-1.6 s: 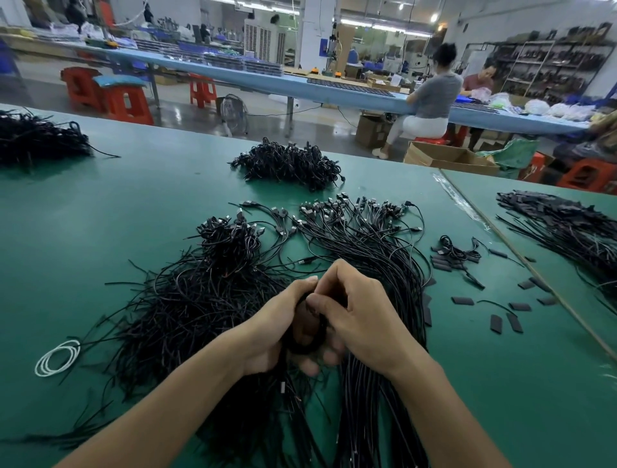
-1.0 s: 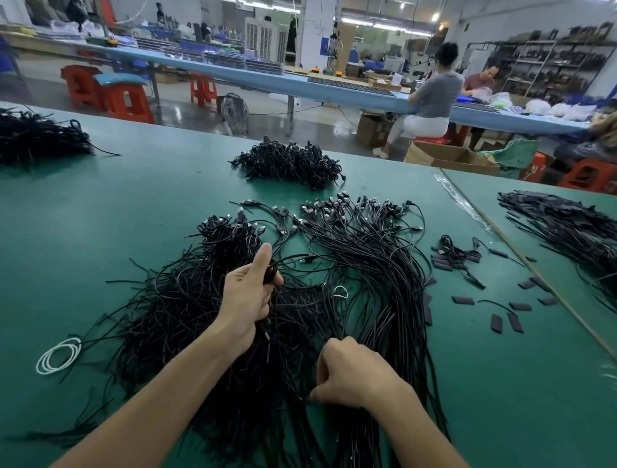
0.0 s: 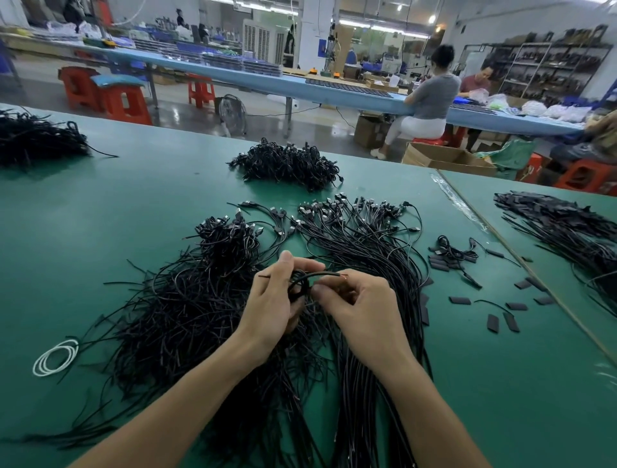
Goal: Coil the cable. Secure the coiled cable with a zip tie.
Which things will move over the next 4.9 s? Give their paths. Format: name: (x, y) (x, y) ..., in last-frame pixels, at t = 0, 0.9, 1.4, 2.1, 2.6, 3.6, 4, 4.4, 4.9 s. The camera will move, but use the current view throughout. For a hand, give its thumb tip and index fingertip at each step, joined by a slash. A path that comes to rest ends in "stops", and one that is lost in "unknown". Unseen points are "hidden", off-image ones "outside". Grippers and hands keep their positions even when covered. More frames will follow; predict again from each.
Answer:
black USB cable: (298, 288) (295, 339) (301, 343) (308, 338) (331, 279) (328, 287) (339, 316) (324, 287) (329, 277)
thin black zip tie: (313, 275) hidden hidden hidden (333, 291) (330, 302) (329, 302) (327, 302) (327, 293)
left hand: (286, 249)/(326, 270) (311, 326)/(313, 335) (331, 378)/(329, 354) (332, 364)/(330, 351) (333, 291)/(336, 272) (336, 308)/(321, 306) (319, 273)/(329, 286) (335, 305)/(318, 288) (323, 286)/(326, 273)
right hand: (314, 286)/(310, 284) (296, 323)/(300, 324) (301, 326)/(304, 319) (314, 322)/(301, 309) (336, 280)/(347, 268) (331, 286)/(353, 286) (320, 299)/(349, 298) (328, 293)/(353, 294) (325, 299)/(352, 300)

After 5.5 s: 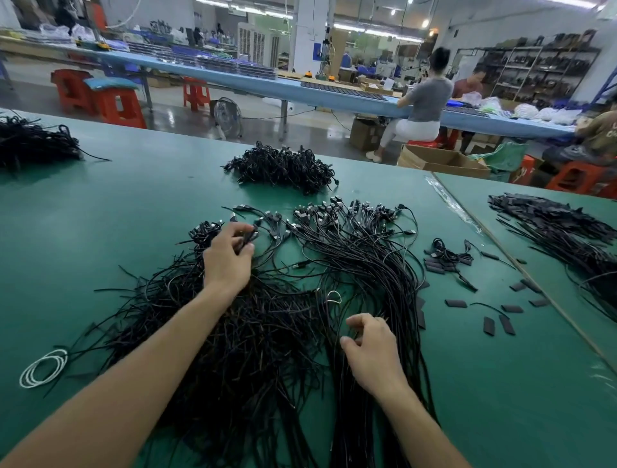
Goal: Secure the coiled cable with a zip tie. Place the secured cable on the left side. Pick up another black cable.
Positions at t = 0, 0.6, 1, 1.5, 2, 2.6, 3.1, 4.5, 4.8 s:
black USB cable: (243, 241) (229, 234) hidden hidden hidden hidden hidden hidden hidden
black USB cable: hidden hidden (301, 280) (334, 278) (320, 295) (330, 294) (294, 309) (311, 293) (301, 296)
left hand: (252, 244)/(252, 224) (261, 260)/(268, 242) (302, 266)/(301, 282) (303, 250)/(285, 276) (328, 303)/(304, 310) (344, 294)/(333, 335) (291, 242)/(319, 249) (321, 265)/(312, 314) (300, 248)/(328, 248)
right hand: (343, 332)/(345, 318) (356, 305)/(356, 306) (303, 280)/(312, 299) (375, 300)/(378, 281) (331, 291)/(327, 299) (338, 278)/(336, 282) (307, 325)/(303, 341) (332, 271)/(324, 286) (307, 318)/(302, 338)

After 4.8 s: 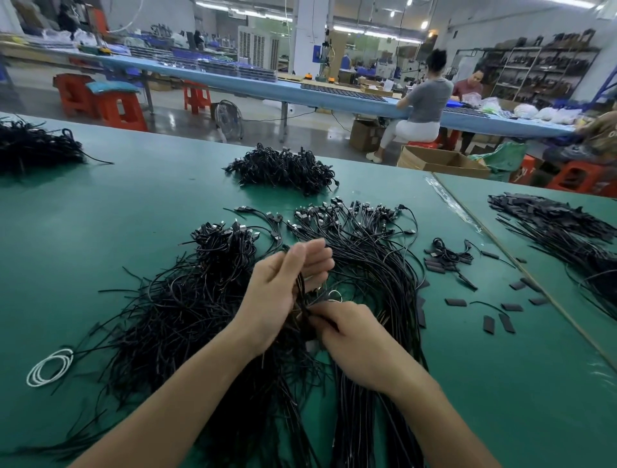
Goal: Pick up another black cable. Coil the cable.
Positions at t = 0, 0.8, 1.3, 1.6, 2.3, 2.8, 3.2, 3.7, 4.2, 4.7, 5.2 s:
black USB cable: (302, 294) (302, 327) (322, 326) (311, 328) (279, 284) (317, 300) (306, 286) (299, 341) (314, 346) (330, 358) (301, 345)
thin black zip tie: hidden hidden hidden hidden hidden (303, 290) (296, 284) (306, 302) (316, 322) (322, 313) (328, 305)
left hand: (301, 247)/(327, 247) (329, 282)/(303, 319) (328, 273)/(316, 323) (317, 271)/(344, 330) (269, 254)/(281, 301) (314, 276)/(332, 279) (291, 252)/(335, 273) (317, 318)/(313, 329) (340, 377)/(331, 358) (335, 390)/(352, 378) (329, 327)/(330, 317)
right hand: (308, 316)/(303, 335) (325, 302)/(330, 297) (327, 292)/(324, 290) (314, 288)/(312, 285) (324, 358)/(319, 346) (324, 306)/(308, 296) (317, 302)/(324, 289) (322, 325)/(305, 323) (309, 329)/(307, 316) (309, 350)/(315, 339) (321, 302)/(322, 309)

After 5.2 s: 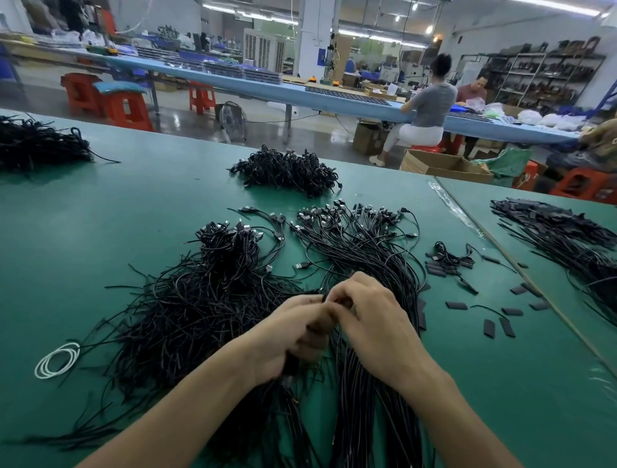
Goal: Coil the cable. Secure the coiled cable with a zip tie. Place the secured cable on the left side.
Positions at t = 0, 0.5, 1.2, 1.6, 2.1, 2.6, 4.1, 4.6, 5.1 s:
black USB cable: (304, 343) (335, 287) (341, 296) (335, 295) (335, 307) (333, 299) hidden hidden hidden
black USB cable: hidden hidden hidden hidden hidden hidden (310, 298) (345, 291) (341, 291)
left hand: (331, 326)/(332, 316) (338, 297)/(347, 269) (318, 266)/(338, 257) (345, 306)/(321, 295) (326, 268)/(332, 283) (337, 315)/(332, 298) (305, 294)/(304, 301) (336, 292)/(297, 305) (317, 264)/(278, 295)
right hand: (323, 301)/(324, 309) (336, 290)/(332, 300) (329, 309)/(333, 319) (343, 293)/(347, 309) (328, 314)/(327, 321) (336, 301)/(332, 316) (320, 297)/(313, 294) (363, 283)/(362, 307) (371, 286)/(363, 316)

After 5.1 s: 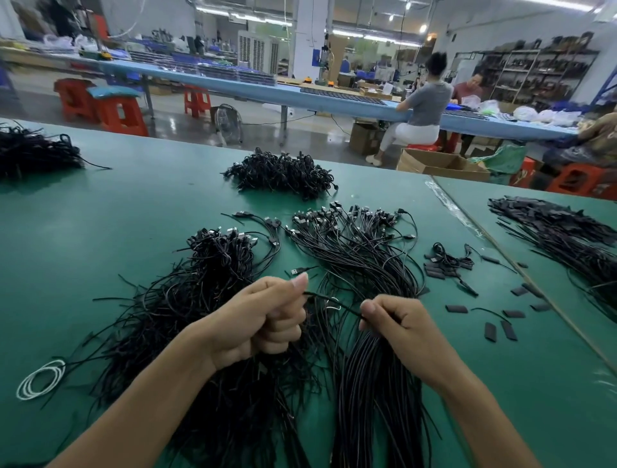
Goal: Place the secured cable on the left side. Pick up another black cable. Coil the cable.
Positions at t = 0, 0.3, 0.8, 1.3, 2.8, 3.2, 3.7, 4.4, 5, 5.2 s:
black USB cable: (335, 302) (342, 291) (316, 319) (324, 329) (302, 309) (288, 292) (318, 340) (312, 345) (255, 284) (251, 286)
left hand: (309, 275)/(269, 308) (338, 304)/(304, 352) (311, 276)/(334, 294) (339, 292)/(323, 347) (316, 274)/(296, 333) (280, 238)/(311, 247) (338, 298)/(329, 359) (323, 306)/(338, 331) (256, 257)/(258, 300) (258, 257)/(258, 295)
right hand: (367, 297)/(360, 327) (365, 269)/(364, 310) (319, 344)/(332, 364) (327, 328)/(339, 334) (325, 295)/(335, 299) (299, 332)/(299, 350) (325, 328)/(332, 336) (316, 316)/(321, 320) (294, 388)/(305, 383) (350, 358)/(357, 364)

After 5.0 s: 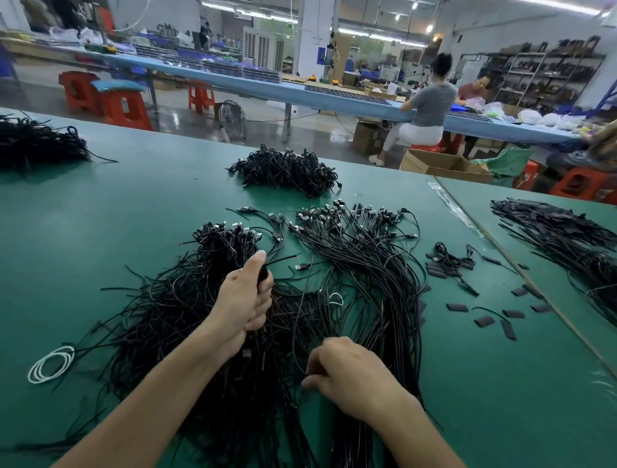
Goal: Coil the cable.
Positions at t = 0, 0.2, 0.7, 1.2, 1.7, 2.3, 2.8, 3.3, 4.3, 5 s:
black USB cable: (261, 276) (257, 278) (261, 277) (261, 280) (261, 283) (263, 281) (263, 284) (296, 302) (300, 337) (319, 342)
thin black zip tie: hidden hidden hidden hidden hidden hidden hidden (327, 287) hidden (317, 329)
left hand: (263, 250)/(264, 292) (264, 250)/(264, 287) (257, 250)/(260, 295) (260, 260)/(261, 296) (251, 256)/(269, 287) (252, 254)/(272, 291) (253, 257)/(275, 288) (293, 282)/(308, 297) (316, 295)/(313, 325) (335, 384)/(335, 367)
right hand: (297, 379)/(308, 375) (352, 352)/(359, 358) (334, 357)/(309, 336) (334, 362)/(316, 355) (298, 360)/(308, 359) (299, 348)/(304, 343) (297, 353)/(298, 351) (337, 282)/(336, 287) (317, 332)/(302, 328) (310, 336)/(305, 320)

